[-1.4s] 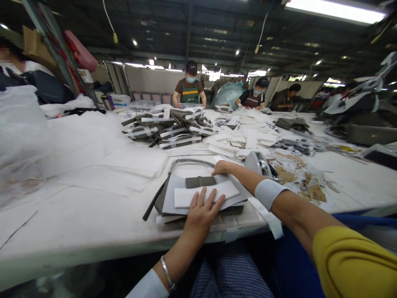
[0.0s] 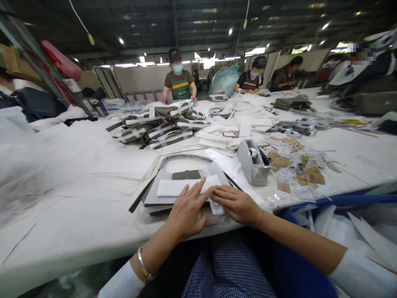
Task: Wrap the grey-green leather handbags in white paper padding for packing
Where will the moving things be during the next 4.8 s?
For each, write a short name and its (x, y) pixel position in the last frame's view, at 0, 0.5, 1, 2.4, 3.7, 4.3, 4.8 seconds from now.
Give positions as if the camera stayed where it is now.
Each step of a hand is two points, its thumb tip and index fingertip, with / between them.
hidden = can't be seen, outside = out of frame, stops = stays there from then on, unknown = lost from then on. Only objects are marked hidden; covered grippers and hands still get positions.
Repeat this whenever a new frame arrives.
white paper strip: (215, 197) (214, 179) (215, 194) (214, 183) stops
left hand: (203, 210)/(213, 187) (210, 200)/(214, 188) (210, 201)/(215, 190) (208, 198)/(214, 187) (206, 199)/(212, 194) (206, 199)/(213, 191) (203, 198)/(210, 189)
right hand: (224, 205)/(211, 196) (203, 171)/(212, 181) (202, 175)/(205, 176) (234, 226)/(224, 217) (213, 186)/(210, 186) (207, 185)/(208, 184) (262, 151)/(260, 156)

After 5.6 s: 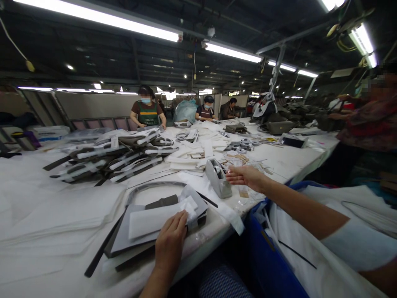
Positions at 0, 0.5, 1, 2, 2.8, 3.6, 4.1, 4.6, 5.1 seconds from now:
grey-green leather handbag with white padding: (158, 223) (159, 225) (160, 222) (158, 222) (157, 223) (159, 222) (163, 219) (158, 220) (165, 215)
white paper strip: (190, 208) (189, 208) (189, 208) (189, 212) (188, 209) (186, 207) (190, 207) (189, 202) (189, 200)
left hand: (181, 226)/(187, 213) (180, 226)/(187, 213) (182, 225)/(188, 212) (190, 223)/(187, 212) (189, 220)/(186, 210) (188, 220)/(186, 211) (186, 223)/(190, 212) unknown
right hand: (228, 167)/(227, 174) (233, 195)/(234, 199) (225, 211)/(227, 209) (191, 218)/(189, 210) unknown

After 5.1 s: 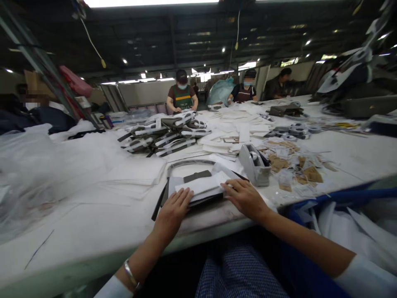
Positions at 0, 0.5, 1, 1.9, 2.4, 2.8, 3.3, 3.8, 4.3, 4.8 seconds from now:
grey-green leather handbag with white padding: (198, 188) (192, 190) (187, 181) (187, 175) (196, 175) (207, 193) (207, 196) (212, 194) (212, 193) (207, 196)
white paper strip: (221, 180) (213, 170) (205, 161) (199, 156) (218, 158) (231, 184) (232, 183) (234, 182) (233, 182) hidden
white paper strip: hidden (259, 197) (256, 198) (210, 199) (205, 219) (207, 224) (186, 178) (185, 190) (196, 204) (201, 212)
left hand: (185, 206)/(193, 192) (191, 208)/(188, 190) (179, 203)/(178, 187) (177, 198)/(171, 184) (185, 196)/(189, 185) (198, 210)/(206, 202) (203, 216)/(212, 207) (202, 218)/(208, 206) (197, 216)/(201, 203) (200, 218)/(206, 205)
right hand: (229, 197)/(221, 185) (212, 198)/(221, 178) (247, 192)/(241, 185) (200, 199)/(199, 183) (209, 208)/(205, 205) (194, 175)/(196, 174) (182, 169)/(188, 170) (193, 195)/(190, 194) (211, 221)/(203, 221) (191, 187)/(194, 191)

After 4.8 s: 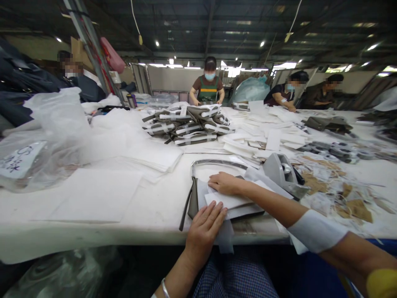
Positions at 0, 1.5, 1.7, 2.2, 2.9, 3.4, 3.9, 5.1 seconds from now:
grey-green leather handbag with white padding: (228, 201) (237, 200) (236, 199) (238, 200) (239, 200) (236, 198) (233, 199) (241, 188)
white paper strip: hidden (267, 196) (266, 195) (266, 196) (267, 195) (266, 195) (263, 192) (266, 187)
white paper strip: (220, 217) (226, 236) (227, 237) (225, 229) (228, 245) (233, 241) (216, 201) (210, 182)
left hand: (217, 222)/(226, 211) (216, 221)/(227, 208) (217, 221)/(226, 208) (221, 224)/(227, 207) (217, 221)/(227, 208) (216, 221)/(226, 208) (213, 219)/(219, 212) (242, 190)/(240, 177)
right hand: (209, 185)/(210, 190) (241, 257)/(234, 253) (238, 229)/(227, 226) (233, 229)/(226, 228) (232, 248)/(223, 247) (244, 244)/(230, 243) (220, 200)/(220, 202) (288, 171)/(290, 176)

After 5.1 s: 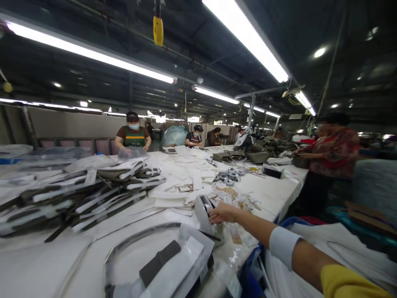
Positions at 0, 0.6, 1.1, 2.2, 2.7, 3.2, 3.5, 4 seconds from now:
grey-green leather handbag with white padding: (171, 269) (167, 288) (166, 287) (157, 289) outside (159, 288) (162, 286) (164, 289)
white paper strip: (192, 250) (193, 249) (193, 249) hidden hidden (186, 261) (187, 259) (194, 267)
white paper strip: (127, 291) outside outside outside outside outside outside outside
left hand: (172, 270)/(166, 253) outside outside outside outside outside outside outside
right hand: (208, 212)/(210, 217) (220, 214)/(220, 219) (223, 234)/(224, 237) outside outside outside/(144, 287) (130, 284)/(135, 268) outside/(132, 284)

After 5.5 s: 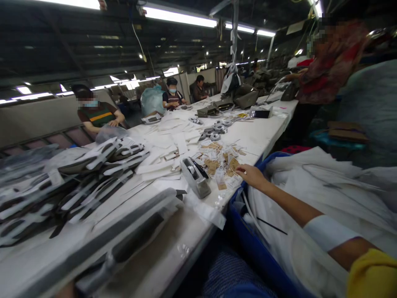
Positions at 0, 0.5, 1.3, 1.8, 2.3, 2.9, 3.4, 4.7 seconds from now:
right hand: (236, 173)/(233, 172) (243, 170)/(243, 171) (210, 148)/(208, 150) (204, 179)/(198, 169) (197, 176)/(197, 181) (109, 233)/(115, 232) (72, 266)/(83, 251) outside

